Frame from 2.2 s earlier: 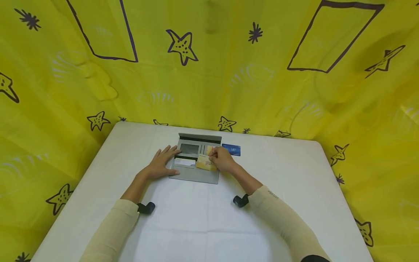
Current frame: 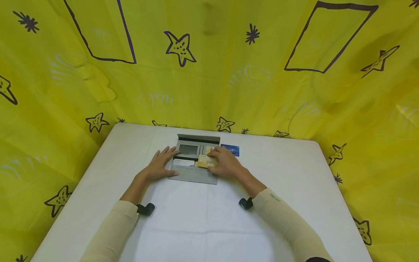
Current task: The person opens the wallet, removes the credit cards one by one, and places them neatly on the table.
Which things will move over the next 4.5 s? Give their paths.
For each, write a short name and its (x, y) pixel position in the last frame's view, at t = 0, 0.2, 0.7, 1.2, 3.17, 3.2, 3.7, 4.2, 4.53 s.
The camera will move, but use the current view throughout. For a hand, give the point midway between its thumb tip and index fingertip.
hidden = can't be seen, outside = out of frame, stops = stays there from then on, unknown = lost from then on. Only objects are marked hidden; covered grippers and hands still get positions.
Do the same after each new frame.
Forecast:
gold card: (207, 162) (208, 162) (213, 161) (220, 158) (244, 154) (245, 154) (248, 153) stops
right hand: (211, 162) (213, 162) (217, 161) (224, 159) (248, 154) (248, 154) (252, 153) stops

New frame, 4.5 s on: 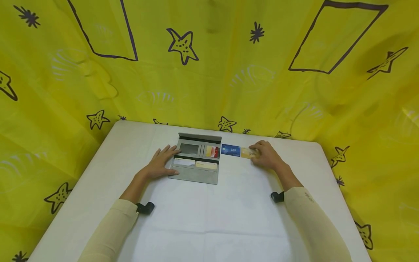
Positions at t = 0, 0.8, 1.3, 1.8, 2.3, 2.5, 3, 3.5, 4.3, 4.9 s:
right hand: (254, 154) (253, 153) (254, 153) (253, 153) (253, 152) (251, 151) (237, 151) (222, 160) (215, 168) (216, 168)

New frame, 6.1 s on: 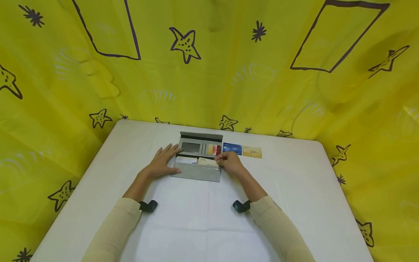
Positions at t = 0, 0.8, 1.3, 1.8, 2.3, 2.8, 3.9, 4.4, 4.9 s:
gold card: (208, 162) (209, 158) (209, 158) (210, 157) (214, 154) (216, 155) (227, 151) (239, 151) (249, 151)
right hand: (220, 162) (218, 158) (216, 160) (218, 160) (223, 155) (225, 159) (238, 154) (249, 153) (260, 152)

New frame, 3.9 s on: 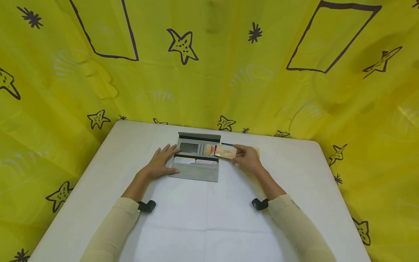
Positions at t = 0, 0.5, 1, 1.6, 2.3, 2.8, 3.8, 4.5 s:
gold card: (225, 151) (236, 151) (247, 151) (260, 152) (269, 154) stops
right hand: (236, 154) (246, 153) (257, 152) (271, 153) (281, 155) (282, 157) (278, 155) (278, 155)

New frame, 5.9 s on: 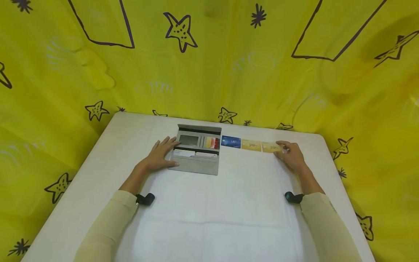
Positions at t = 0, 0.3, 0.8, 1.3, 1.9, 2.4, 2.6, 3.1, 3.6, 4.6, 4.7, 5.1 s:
right hand: (280, 148) (280, 148) (281, 146) (268, 145) (237, 149) (221, 153) (218, 154) (215, 157) (215, 159) (218, 149) (219, 147) (216, 146)

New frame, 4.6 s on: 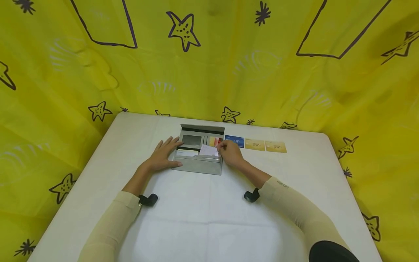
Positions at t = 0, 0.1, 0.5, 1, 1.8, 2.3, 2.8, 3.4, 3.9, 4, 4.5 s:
pale pink card: (209, 151) (209, 151) (210, 148) (212, 147) (217, 145) (227, 149) (237, 150) (251, 151) (263, 152) (265, 152) (277, 150)
right hand: (221, 149) (222, 147) (219, 146) (216, 148) (223, 147) (233, 151) (242, 151) (257, 153) (269, 153) (272, 154) (284, 152)

